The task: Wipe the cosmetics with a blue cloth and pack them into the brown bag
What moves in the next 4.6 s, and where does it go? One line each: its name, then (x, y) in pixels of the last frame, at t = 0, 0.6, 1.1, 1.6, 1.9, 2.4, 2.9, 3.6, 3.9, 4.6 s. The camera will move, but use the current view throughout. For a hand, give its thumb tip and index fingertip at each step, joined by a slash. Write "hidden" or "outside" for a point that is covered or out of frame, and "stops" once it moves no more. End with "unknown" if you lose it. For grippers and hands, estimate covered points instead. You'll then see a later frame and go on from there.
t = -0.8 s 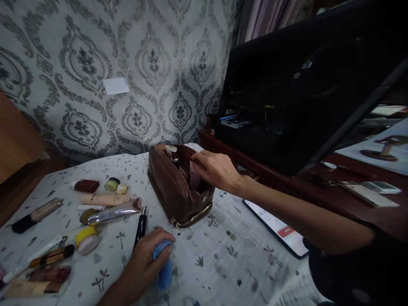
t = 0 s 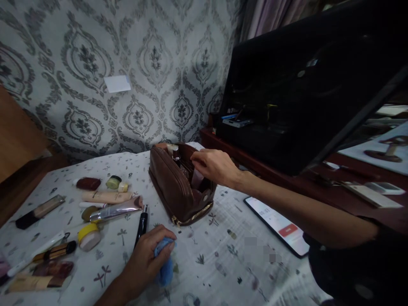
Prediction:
right hand: (195, 161)/(192, 162) (195, 163)/(185, 162) (193, 161)/(186, 168) (191, 162)/(181, 165) (192, 161)/(180, 161) (204, 165)/(197, 144) (207, 167)/(202, 163) (207, 170)/(200, 170) (219, 198)/(209, 202) (225, 202)/(208, 192)

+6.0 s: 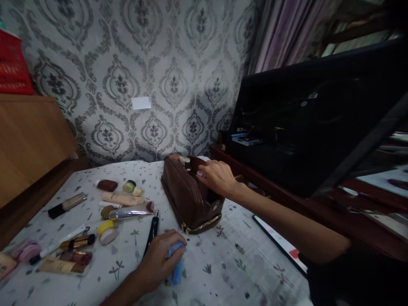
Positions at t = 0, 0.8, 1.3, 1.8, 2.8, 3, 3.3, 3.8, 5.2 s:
blue cloth: (177, 263) (175, 264) (177, 261) (179, 254) (143, 266) (136, 265) (133, 261) (132, 268) (128, 261)
gold cosmetic tube: hidden hidden hidden hidden (163, 263) (157, 258) (150, 250) (147, 245) (144, 244)
black pump tube: (153, 231) (153, 231) (153, 231) (153, 231) (153, 231) (148, 233) (146, 230) (148, 227) (144, 223)
left hand: (183, 246)/(186, 250) (183, 248)/(186, 251) (184, 248)/(188, 250) (183, 250)/(189, 248) (147, 259)/(150, 246) (138, 251)/(143, 242) (139, 248)/(139, 238) (135, 248)/(137, 237) (133, 236)/(135, 229)
right hand: (199, 174)/(203, 174) (212, 203)/(210, 205) (225, 220)/(216, 211) (230, 228)/(221, 213) (163, 279)/(155, 251) (155, 273)/(147, 253) (147, 261)/(144, 242) (150, 253)/(146, 240) (156, 249)/(149, 241)

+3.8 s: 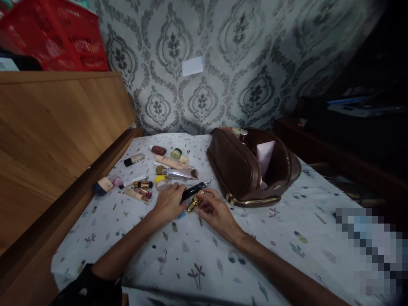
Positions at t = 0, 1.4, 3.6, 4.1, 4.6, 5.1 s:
blue cloth: (182, 213) (178, 208) hidden (190, 203) (178, 192) (145, 175)
gold cosmetic tube: (194, 201) (192, 200) (195, 225) (197, 221) (189, 201) (186, 196)
left hand: (184, 200)/(186, 194) (182, 192)/(183, 188) unknown
right hand: (197, 208)/(194, 198) (203, 207)/(196, 199) (196, 231)/(194, 230) (191, 219)/(189, 221) (188, 201)/(184, 194) (192, 200)/(188, 189)

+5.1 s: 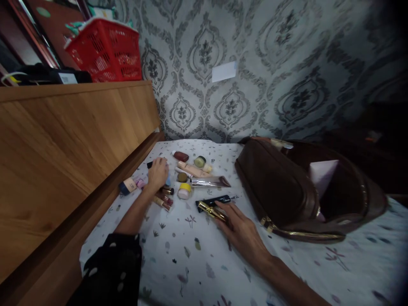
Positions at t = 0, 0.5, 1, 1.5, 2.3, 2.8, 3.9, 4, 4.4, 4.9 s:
blue cloth: (167, 181) (153, 178) (156, 177) (160, 175) (164, 185) (167, 194) (164, 194) (167, 194) (177, 197) (177, 194)
glass foundation bottle: (161, 162) (158, 162) (161, 164) (165, 171) (168, 175) hidden hidden hidden hidden hidden
left hand: (171, 169)/(171, 166) (159, 166)/(156, 165) (160, 165)/(159, 164) (161, 175)/(165, 170) (165, 180)/(167, 175) (177, 183)/(177, 180) (196, 189)/(191, 185) (193, 186)/(191, 183) (176, 179)/(177, 177) (180, 183)/(178, 176)
right hand: (219, 218)/(214, 204) (220, 220)/(214, 206) (221, 219)/(214, 208) (220, 219)/(213, 212) (221, 220)/(213, 213) (219, 219)/(213, 213) (220, 220)/(214, 213) (220, 220)/(214, 214) (220, 221)/(213, 214) (221, 214)/(216, 207)

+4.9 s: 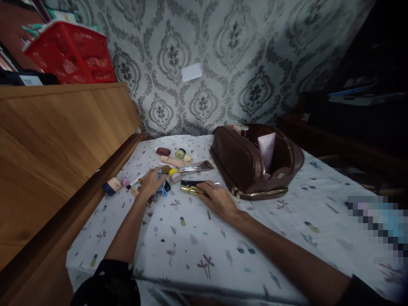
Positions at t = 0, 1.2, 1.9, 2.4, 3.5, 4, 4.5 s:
blue cloth: (161, 184) (191, 206) (172, 200) (193, 203) (177, 200) (182, 199) (182, 202)
glass foundation bottle: hidden hidden (182, 199) hidden (190, 199) (195, 195) (195, 195)
black square bottle cap: hidden (201, 207) (196, 203) (206, 198) (205, 180) (210, 181) (205, 186)
left hand: (163, 174)/(161, 168) (195, 190)/(197, 192) (176, 183)/(171, 180) (199, 193)/(197, 189) (190, 204)/(186, 197) (194, 201)/(190, 196) (197, 200)/(194, 195)
right hand: (200, 192)/(196, 188) (195, 209)/(194, 204) (195, 207)/(193, 201) (193, 202)/(193, 197) (207, 181)/(208, 175) (215, 175)/(211, 178) (208, 179)/(204, 178)

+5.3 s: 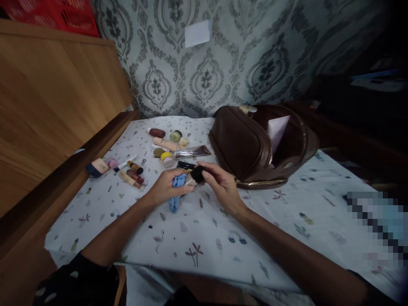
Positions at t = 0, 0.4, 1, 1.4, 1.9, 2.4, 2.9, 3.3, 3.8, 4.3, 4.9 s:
blue cloth: (177, 187) (181, 184) (171, 170) (186, 177) (192, 190) (184, 181) (195, 194) (178, 179) (179, 181) (182, 192) (192, 192)
glass foundation bottle: (190, 182) (191, 178) (191, 185) (190, 194) (198, 178) (202, 192) (208, 184) (202, 194) (201, 193) (194, 189) (210, 181)
black square bottle cap: (198, 174) (197, 166) (191, 165) (195, 164) (201, 162) (195, 171) (199, 164) (192, 173) (193, 177) (200, 168) (225, 168)
left hand: (193, 187)/(190, 180) (194, 182)/(188, 172) (172, 164)/(168, 157) (184, 175)/(189, 172) (196, 194)/(195, 189) (184, 175)/(185, 173) (193, 190)/(199, 190) (178, 168)/(179, 166) (180, 164)/(180, 168) (189, 170)/(193, 174) (199, 172)/(199, 175)
right hand: (203, 172)/(196, 164) (194, 177)/(190, 175) (194, 175)/(191, 181) (193, 179)/(190, 183) (203, 168)/(202, 173) (199, 170)/(198, 178) (201, 167)/(201, 177) (195, 179)/(190, 178) (194, 185)/(190, 175) (198, 181)/(198, 170) (211, 178)/(211, 161)

